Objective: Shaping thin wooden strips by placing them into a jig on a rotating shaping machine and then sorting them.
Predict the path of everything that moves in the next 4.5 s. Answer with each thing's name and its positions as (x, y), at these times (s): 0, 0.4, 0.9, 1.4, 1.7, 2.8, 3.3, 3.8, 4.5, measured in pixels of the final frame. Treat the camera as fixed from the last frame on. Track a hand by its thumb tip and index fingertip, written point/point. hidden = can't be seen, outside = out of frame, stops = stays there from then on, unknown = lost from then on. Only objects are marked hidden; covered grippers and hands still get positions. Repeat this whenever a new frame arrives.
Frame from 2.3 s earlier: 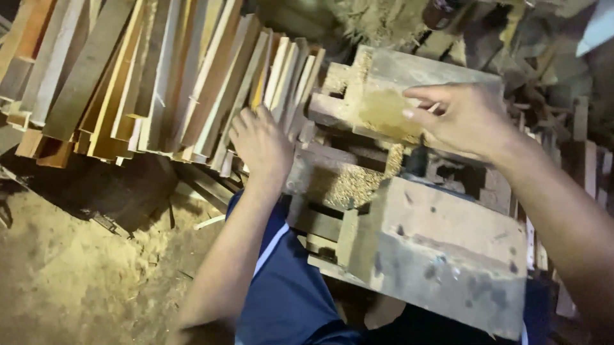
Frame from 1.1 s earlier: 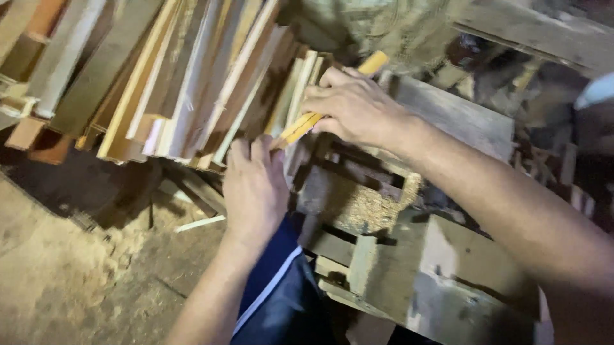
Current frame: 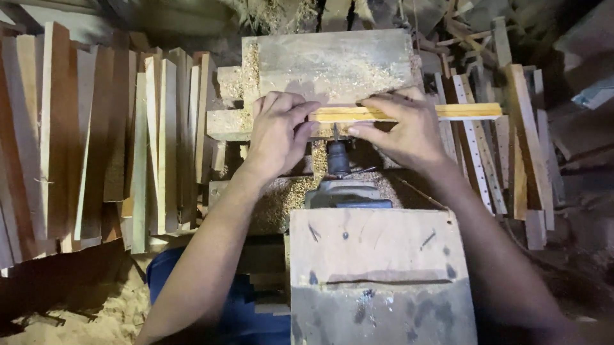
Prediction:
yellow-orange wooden strip: (405, 113) (414, 111) (414, 114) (403, 113) (399, 113) (383, 116) (371, 112) (366, 116) (346, 112)
left hand: (315, 126)/(317, 110) (322, 122)/(325, 107) (324, 125)/(325, 110) (318, 123)/(319, 107) (316, 126)/(313, 112) (302, 125)/(299, 115) (312, 124)/(306, 109) (310, 125)/(303, 116) (309, 125)/(304, 109)
right hand: (352, 132)/(364, 106) (364, 125)/(375, 107) (367, 123)/(377, 110) (353, 124)/(362, 108) (352, 123)/(361, 109) (370, 128)/(383, 109) (358, 125)/(369, 107) (353, 127)/(366, 111) (373, 124)/(383, 105)

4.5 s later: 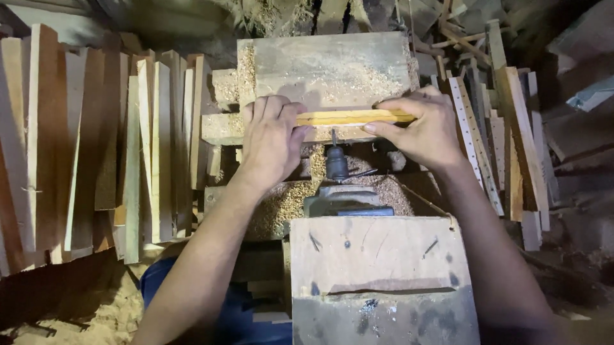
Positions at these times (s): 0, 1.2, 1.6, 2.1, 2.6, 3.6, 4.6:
yellow-orange wooden strip: (343, 117) (333, 124) (320, 116) (315, 125) (298, 119) (284, 120) (266, 121)
right hand: (371, 129)/(381, 110) (355, 136)/(366, 118) (363, 128)/(369, 109) (362, 134)/(368, 118) (356, 129)/(361, 111) stops

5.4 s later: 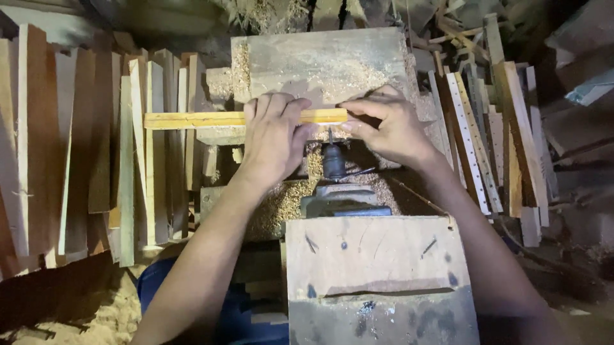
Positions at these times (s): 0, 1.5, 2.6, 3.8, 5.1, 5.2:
yellow-orange wooden strip: (247, 118) (389, 61) (404, 110) (399, 110) (380, 114) (380, 116)
left hand: (308, 126)/(308, 110) (287, 98)/(289, 90) (309, 124)/(314, 104) (310, 123)/(312, 108) (307, 126)/(308, 113) (307, 126)/(309, 114)
right hand: (345, 126)/(344, 108) (443, 56)/(428, 59) (357, 122)/(362, 105) (354, 122)/(359, 102) (348, 126)/(355, 109) (347, 125)/(355, 108)

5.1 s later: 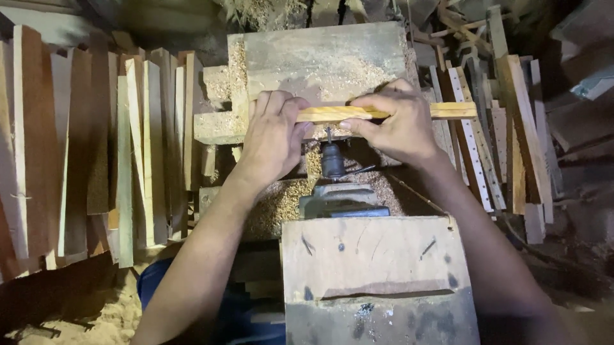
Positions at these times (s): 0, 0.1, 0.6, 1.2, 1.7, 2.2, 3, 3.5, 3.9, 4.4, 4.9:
yellow-orange wooden strip: (380, 112) (380, 114) (366, 109) (361, 117) (343, 112) (336, 117) (323, 116) (310, 112) (305, 117) (294, 114) (290, 119)

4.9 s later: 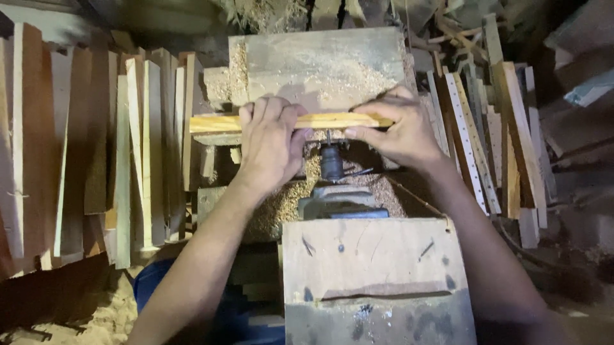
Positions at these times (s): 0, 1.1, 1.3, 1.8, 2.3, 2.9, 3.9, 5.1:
yellow-orange wooden strip: (290, 122) (273, 123) (261, 117) (256, 122) (247, 119) (240, 123) (286, 94) (120, 153)
pale greenish-white wooden strip: (123, 172) (123, 172) (123, 172) (123, 172) (123, 172) (123, 172) (123, 172) (108, 184)
left hand: (307, 129)/(303, 118) (299, 125)/(299, 115) (303, 128)/(304, 109) (305, 127)/(303, 114) (292, 124)/(297, 110) (304, 128)/(302, 115) (312, 112)/(323, 97) (149, 169)/(130, 156)
right hand: (350, 131)/(356, 115) (352, 127)/(355, 105) (346, 126)/(346, 110) (345, 128)/(348, 112) (346, 126)/(344, 109) (342, 127)/(341, 112) (374, 129)/(374, 102) (305, 139)/(291, 102)

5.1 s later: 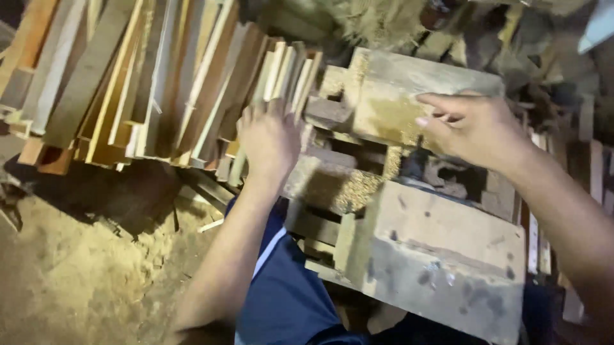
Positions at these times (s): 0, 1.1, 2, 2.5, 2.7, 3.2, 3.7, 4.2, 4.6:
pale greenish-white wooden strip: (252, 119) (293, 119) (432, 123) (495, 114) (591, 103) (492, 143) (491, 143) (492, 142) (499, 147)
left hand: (289, 116)/(280, 103) (254, 139)/(255, 131) (382, 115)/(387, 105) (395, 117)/(402, 108) (400, 122)/(407, 105) (403, 125)/(413, 115) (405, 126)/(411, 120) (407, 124)/(412, 118) (412, 132)/(416, 124)
right hand: (421, 125)/(416, 99) (303, 120)/(304, 107) (486, 148)/(496, 133) (552, 112)/(553, 103) (593, 106)/outside (455, 141)/(459, 124) (457, 138)/(461, 129) (456, 136)/(458, 129) (453, 143)/(464, 135)

